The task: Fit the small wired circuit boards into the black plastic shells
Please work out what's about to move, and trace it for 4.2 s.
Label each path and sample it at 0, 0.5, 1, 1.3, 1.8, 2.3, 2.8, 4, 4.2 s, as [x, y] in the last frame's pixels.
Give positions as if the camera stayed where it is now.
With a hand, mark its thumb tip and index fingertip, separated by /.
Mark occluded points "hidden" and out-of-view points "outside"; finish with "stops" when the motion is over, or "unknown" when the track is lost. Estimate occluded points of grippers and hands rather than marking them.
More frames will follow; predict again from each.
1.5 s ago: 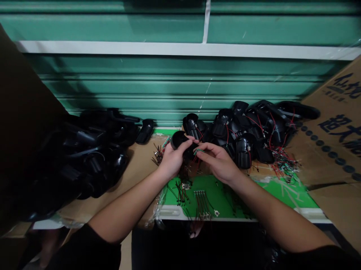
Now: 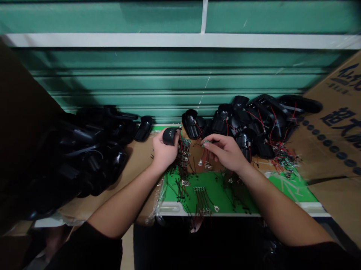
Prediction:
black plastic shell: [171, 137] [184, 149] [186, 152] [190, 151] [191, 150] [192, 150] [194, 151] [190, 146] [189, 144]
small wired circuit board: [203, 143] [196, 138] [208, 140] [203, 143] [198, 147] [197, 148] [198, 150] hidden hidden
left hand: [183, 131]/[179, 136] [195, 140]/[192, 142] [191, 145]/[192, 147] [201, 154]/[195, 147] [202, 161]/[196, 144] [201, 161]/[195, 142] [201, 163]/[195, 144] [198, 151]/[192, 141] [199, 151]/[193, 141]
right hand: [202, 144]/[202, 146] [203, 145]/[199, 136] [209, 141]/[209, 135] [204, 144]/[204, 139] [199, 149]/[197, 146] [199, 151]/[196, 149] [198, 151]/[201, 150] [200, 159]/[206, 155] [202, 155]/[204, 153]

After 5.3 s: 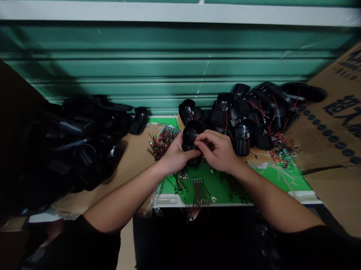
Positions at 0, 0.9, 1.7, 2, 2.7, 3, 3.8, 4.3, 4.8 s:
left hand: [204, 153]/[195, 139] [202, 149]/[196, 138] [197, 151]/[193, 137] [200, 153]/[192, 140] [199, 154]/[192, 140] [199, 154]/[192, 139] [205, 146]/[196, 133] [202, 145]/[194, 134] [200, 145]/[194, 132]
right hand: [197, 143]/[196, 144] [199, 144]/[196, 144] [197, 145]/[195, 143] [197, 144]/[194, 146] [197, 148]/[192, 148] [196, 148]/[191, 148] [201, 139]/[204, 133] [196, 139]/[200, 134] [196, 139]/[201, 138]

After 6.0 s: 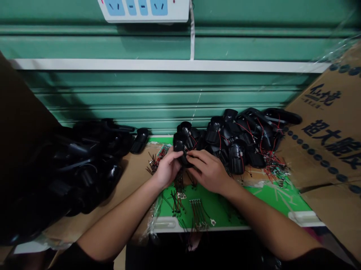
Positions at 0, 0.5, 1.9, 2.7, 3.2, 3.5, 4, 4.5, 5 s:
black plastic shell: [182, 150] [198, 134] [191, 137] stops
black plastic shell: [140, 140] [140, 140] [169, 147] [176, 157] [177, 157] [179, 160] [165, 150] [177, 158] [186, 153]
small wired circuit board: hidden [199, 161] [203, 163] [194, 156] [192, 159] [192, 159] [202, 155] [194, 156] [196, 154]
left hand: [182, 152]/[185, 146] [173, 148]/[172, 142] [183, 148]/[177, 149] [194, 158]/[189, 157] [190, 159]/[186, 159] [188, 161]/[184, 157] [182, 147]/[175, 147] [195, 159]/[190, 157] [195, 163]/[188, 150]
right hand: [191, 167]/[184, 160] [201, 140]/[196, 135] [205, 165]/[209, 167] [194, 159]/[197, 158] [191, 161]/[196, 162] [190, 162]/[198, 164] [198, 168]/[199, 169] [195, 160]/[193, 155] [196, 156]/[197, 152]

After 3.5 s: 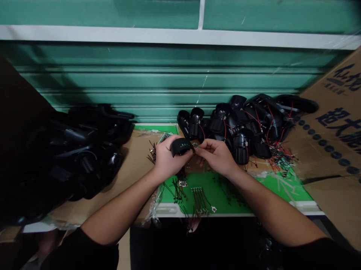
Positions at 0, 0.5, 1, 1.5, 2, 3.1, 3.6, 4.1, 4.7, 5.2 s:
black plastic shell: [181, 148] [166, 137] [178, 146] [188, 141] [191, 141] [197, 146] [187, 140] [188, 140] [192, 145] [194, 146]
small wired circuit board: [195, 147] [205, 143] [197, 145] [199, 142] [197, 144] hidden hidden hidden hidden hidden
left hand: [190, 149]/[186, 146] [184, 135]/[176, 135] [198, 147]/[192, 145] [198, 152]/[190, 138] [201, 155]/[194, 132] [196, 162]/[198, 137] [190, 153]/[187, 131] [192, 153]/[189, 133] [202, 158]/[194, 144] [201, 153]/[198, 144]
right hand: [192, 150]/[200, 152] [201, 157]/[201, 158] [198, 149]/[195, 143] [200, 144]/[200, 140] [199, 143]/[198, 142] [194, 151]/[202, 147] [193, 157]/[195, 159] [193, 158]/[196, 160] [196, 151]/[193, 152] [200, 150]/[196, 151]

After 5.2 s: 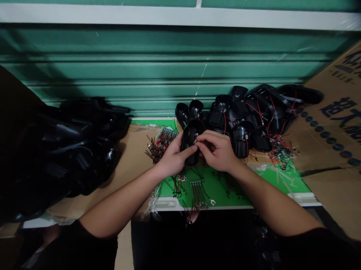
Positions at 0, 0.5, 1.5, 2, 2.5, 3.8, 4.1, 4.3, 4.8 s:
black plastic shell: [192, 140] [191, 139] [191, 141] [190, 140] [194, 140] [192, 121] [265, 83] [266, 94] [254, 102]
left hand: [200, 147]/[196, 138] [198, 147]/[194, 138] [197, 155]/[193, 135] [197, 154]/[192, 131] [201, 151]/[196, 134] [188, 137]/[188, 128] [185, 137]/[182, 131] [183, 136]/[181, 132] [179, 134]/[179, 130]
right hand: [198, 144]/[195, 145] [197, 145]/[194, 144] [196, 149]/[191, 149] [196, 148]/[191, 148] [193, 145]/[205, 138] [206, 132]/[208, 132] [259, 102]/[264, 104] [264, 104]/[269, 103] [247, 110]/[248, 108]

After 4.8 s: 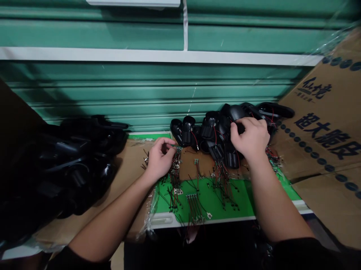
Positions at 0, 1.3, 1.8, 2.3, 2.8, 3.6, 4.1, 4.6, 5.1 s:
black plastic shell: [114, 124] [114, 124] [114, 124] [114, 124] [114, 124] [114, 124] [114, 124] [118, 130] [160, 129]
small wired circuit board: [197, 161] [191, 152] [190, 154] [197, 152] [199, 150] [196, 150] [196, 149] [191, 155] [193, 152]
small wired circuit board: [195, 161] [189, 153] [188, 155] [173, 141] [174, 141] [180, 144] hidden hidden hidden
left hand: [175, 148]/[174, 144] [190, 155]/[189, 159] [188, 157]/[186, 162] [174, 140]/[175, 147] [176, 140]/[173, 147] [180, 146]/[180, 151] [166, 139]/[164, 135] [134, 128]/[127, 128] [161, 133]/[152, 132]
right hand: [234, 125]/[236, 123] [191, 155]/[195, 156] [189, 157]/[194, 163] [196, 151]/[199, 158] [199, 146]/[201, 153] [196, 155]/[193, 149] [198, 150]/[197, 149] [193, 156]/[193, 154] [194, 154]/[194, 149]

